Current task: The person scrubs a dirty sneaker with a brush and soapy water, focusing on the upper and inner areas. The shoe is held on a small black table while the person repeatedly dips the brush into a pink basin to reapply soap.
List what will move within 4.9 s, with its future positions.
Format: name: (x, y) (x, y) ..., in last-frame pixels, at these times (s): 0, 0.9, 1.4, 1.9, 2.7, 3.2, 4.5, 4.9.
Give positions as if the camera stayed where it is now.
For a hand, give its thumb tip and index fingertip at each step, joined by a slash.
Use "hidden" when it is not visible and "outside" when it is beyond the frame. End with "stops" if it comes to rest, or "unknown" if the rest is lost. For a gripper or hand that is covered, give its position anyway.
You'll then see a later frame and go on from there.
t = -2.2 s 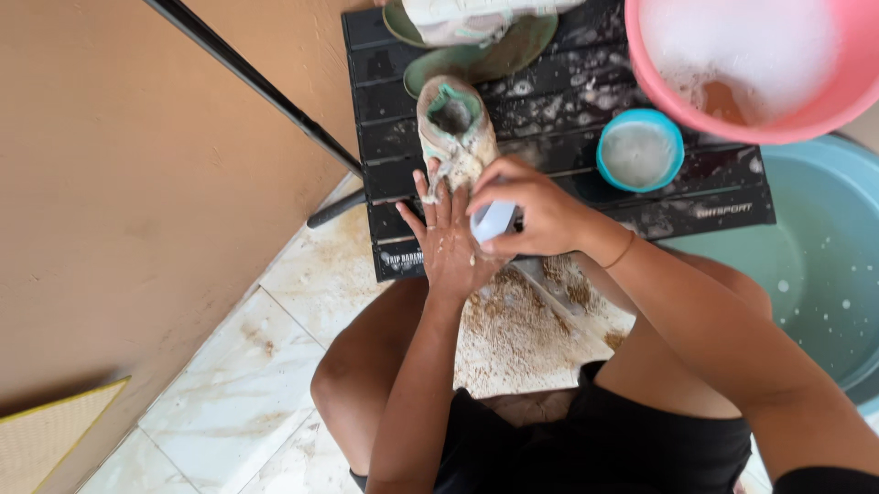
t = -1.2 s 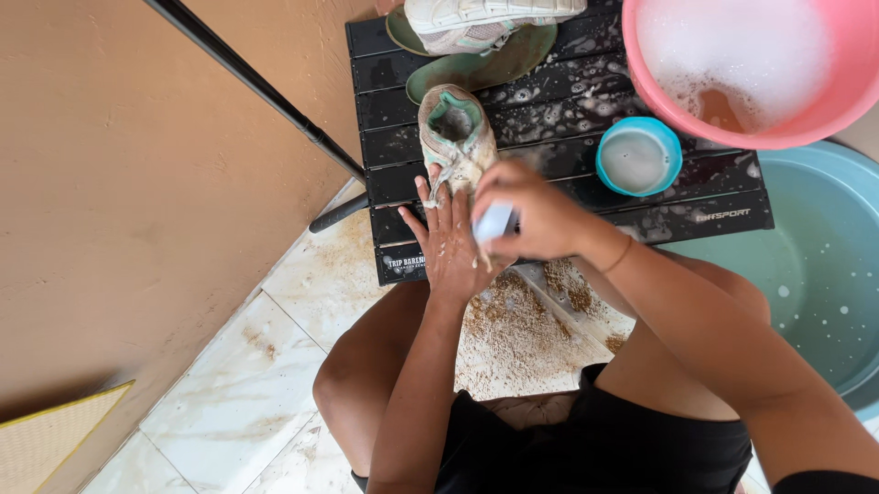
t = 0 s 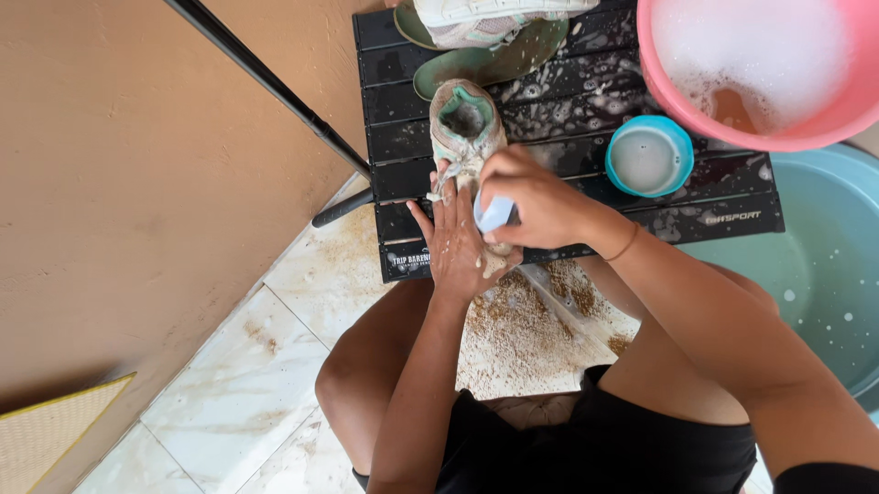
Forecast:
dirty white sneaker with green lining: (472, 172) (475, 174) (475, 174) (483, 197) (497, 222) (499, 218) (502, 211) (500, 209)
pale blue scrub brush: (494, 210) (491, 182) (489, 186) (496, 220) (521, 189) (523, 166) (551, 149) (544, 169)
left hand: (527, 258)/(471, 187) (526, 252)/(455, 178) (527, 256)/(456, 179) (528, 281)/(468, 206) (538, 294)/(481, 229) (547, 287)/(483, 225) (544, 273)/(485, 218) (505, 217)/(484, 193)
right hand: (490, 232)/(484, 209) (482, 205)/(492, 178) (479, 207)/(490, 180) (487, 243)/(492, 217) (510, 200)/(524, 180) (510, 181)/(523, 166) (526, 163)/(554, 143) (527, 180)/(546, 162)

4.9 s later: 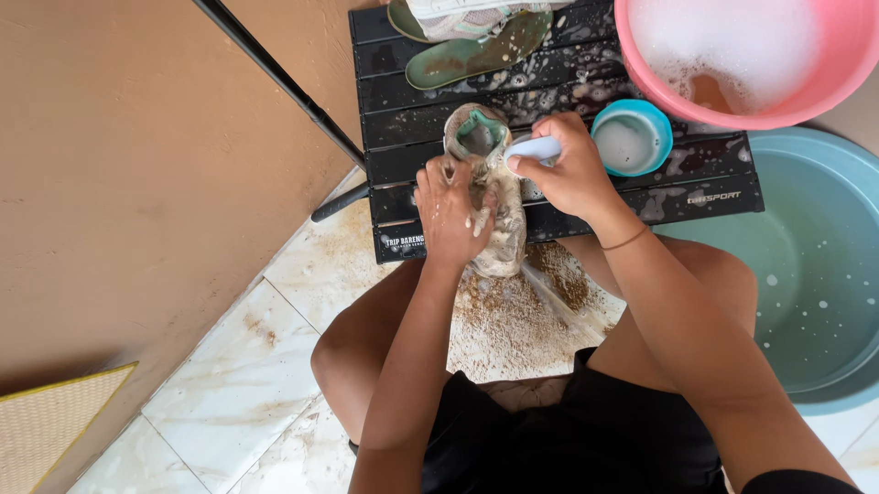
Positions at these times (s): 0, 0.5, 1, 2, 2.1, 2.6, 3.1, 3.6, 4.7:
dirty white sneaker with green lining: (489, 189) (482, 190) (482, 189) (486, 190) (483, 188) (485, 188) (487, 184) (492, 181) (495, 166)
pale blue scrub brush: (532, 151) (482, 187) (483, 197) (507, 158) (488, 207) (497, 190) (517, 166) (530, 163) (630, 136)
left hand: (495, 197)/(474, 174) (507, 244)/(444, 168) (513, 243)/(449, 168) (522, 232)/(443, 167) (517, 239)/(445, 166) (525, 242)/(444, 170) (535, 247)/(446, 163) (540, 267)/(462, 161) (522, 199)/(482, 174)
right hand: (516, 162)/(534, 144) (483, 200)/(476, 182) (485, 211)/(476, 195) (500, 170)/(505, 151) (487, 223)/(480, 206) (491, 213)/(491, 187) (507, 179)/(513, 159) (520, 180)/(532, 157) (615, 144)/(634, 135)

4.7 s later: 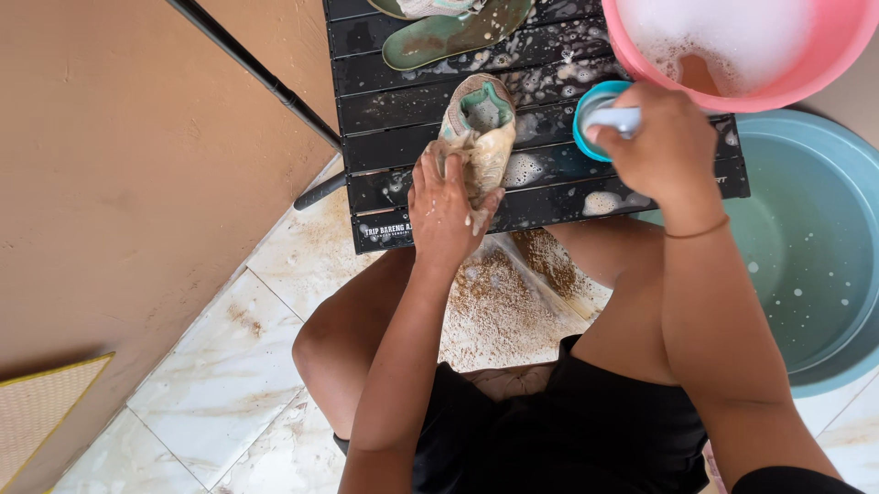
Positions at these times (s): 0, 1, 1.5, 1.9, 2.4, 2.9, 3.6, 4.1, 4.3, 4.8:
dirty white sneaker with green lining: (472, 154) (467, 159) (459, 157) (462, 163) (465, 159) (461, 154) (464, 155) (468, 153) (458, 157) (456, 163)
pale blue scrub brush: (611, 121) (493, 160) (478, 185) (506, 148) (506, 146) (489, 166) (506, 138) (528, 125) (480, 165) (467, 186)
left hand: (501, 187)/(460, 162) (489, 225)/(446, 149) (469, 224)/(433, 144) (470, 222)/(436, 147) (492, 242)/(458, 151) (476, 233)/(436, 146) (467, 162)/(453, 130) (462, 147)/(457, 131) (445, 157)/(443, 141) (437, 165)/(436, 146)
right hand: (596, 129)/(615, 119) (468, 183)/(502, 153) (458, 211)/(490, 181) (481, 161)/(520, 148) (485, 153)/(512, 135) (463, 184)/(495, 162) (500, 131)/(507, 129) (531, 114)/(535, 116) (457, 185)/(474, 155) (443, 207)/(470, 190)

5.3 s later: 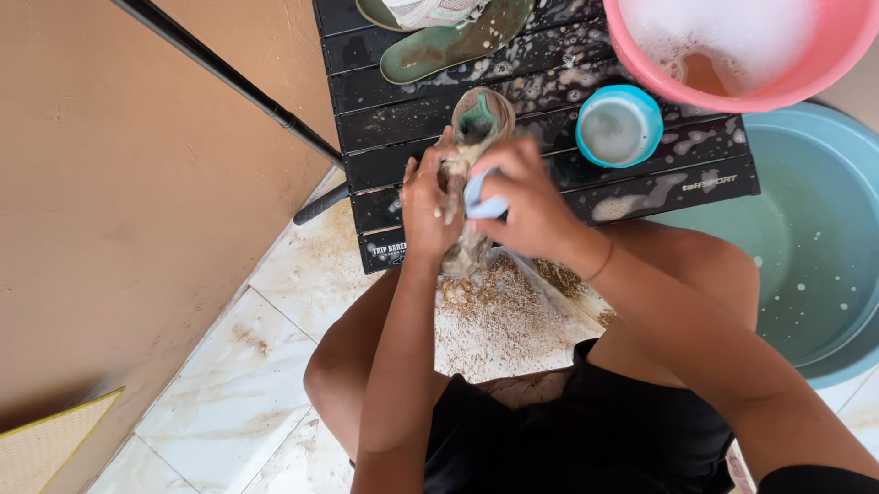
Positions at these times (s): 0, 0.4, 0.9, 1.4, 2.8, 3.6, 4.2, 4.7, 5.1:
pale blue scrub brush: (483, 198) (521, 138) (523, 138) (516, 146) (497, 180) (503, 158) (491, 222) (491, 224) (499, 231)
right hand: (460, 216)/(482, 203) (494, 146)/(526, 141) (504, 146)/(525, 141) (494, 152)/(522, 146) (475, 200)/(498, 176) (481, 171)/(512, 158) (476, 245)/(493, 219) (476, 246)/(493, 220) (483, 264)/(499, 232)

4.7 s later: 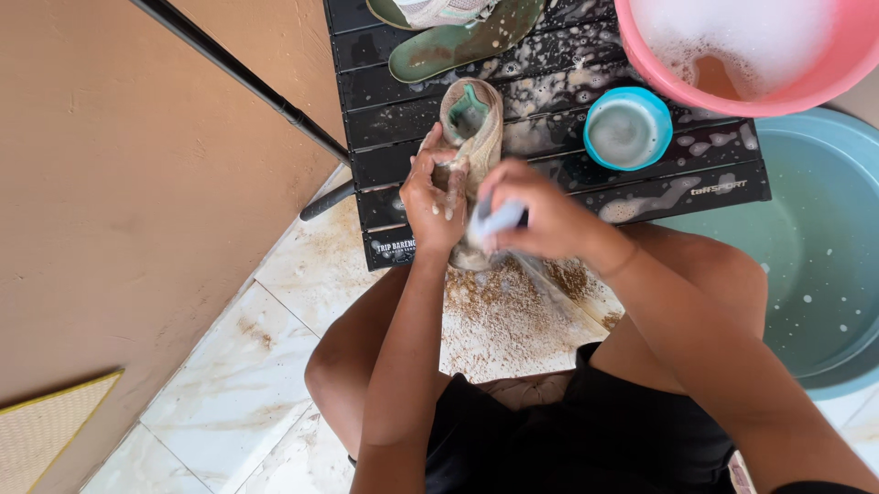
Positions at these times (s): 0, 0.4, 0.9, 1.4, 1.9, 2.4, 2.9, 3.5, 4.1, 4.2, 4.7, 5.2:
pale blue scrub brush: (494, 221) (502, 229) (514, 175) (511, 186) (492, 242) (500, 234) (504, 237) (521, 193) (497, 241) (521, 187) (523, 188) (598, 135)
left hand: (459, 160)/(455, 157) (461, 162)/(451, 156) (461, 159)/(453, 138) (518, 253)/(484, 185) (502, 256)/(479, 188) (512, 256)/(480, 187) (515, 256)/(481, 186) (524, 262)/(480, 184) (510, 257)/(478, 187) (524, 258)/(481, 184) (526, 261)/(478, 184) (515, 245)/(484, 186)
right hand: (479, 244)/(496, 217) (486, 261)/(502, 230) (492, 190)/(517, 165) (489, 196)/(516, 177) (471, 269)/(494, 237) (482, 259)/(503, 230) (481, 259)/(504, 233) (503, 208)/(531, 188) (481, 267)/(500, 238) (501, 203)/(528, 183) (504, 203)/(534, 187) (567, 138)/(611, 117)

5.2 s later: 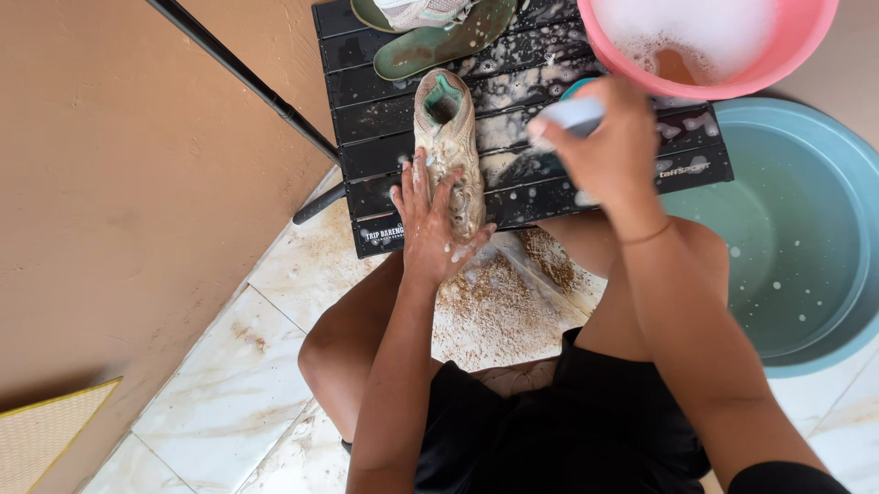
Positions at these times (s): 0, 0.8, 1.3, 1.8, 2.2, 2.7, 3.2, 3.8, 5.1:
pale blue scrub brush: (567, 118) (584, 122) (474, 207) (490, 198) (472, 234) (464, 230) (465, 217) (471, 182) (569, 117)
left hand: (496, 225)/(464, 170) (494, 226)/(462, 170) (488, 235)/(461, 169) (491, 245)/(462, 168) (482, 245)/(459, 170) (478, 243)/(461, 168) (481, 242)/(458, 172) (487, 239)/(441, 155) (462, 199)/(441, 159)
right hand: (540, 122)/(578, 101) (621, 119)/(597, 118) (454, 221)/(479, 190) (469, 200)/(477, 179) (451, 257)/(457, 222) (444, 261)/(457, 221) (451, 244)/(459, 208) (458, 198)/(467, 169) (547, 130)/(574, 105)

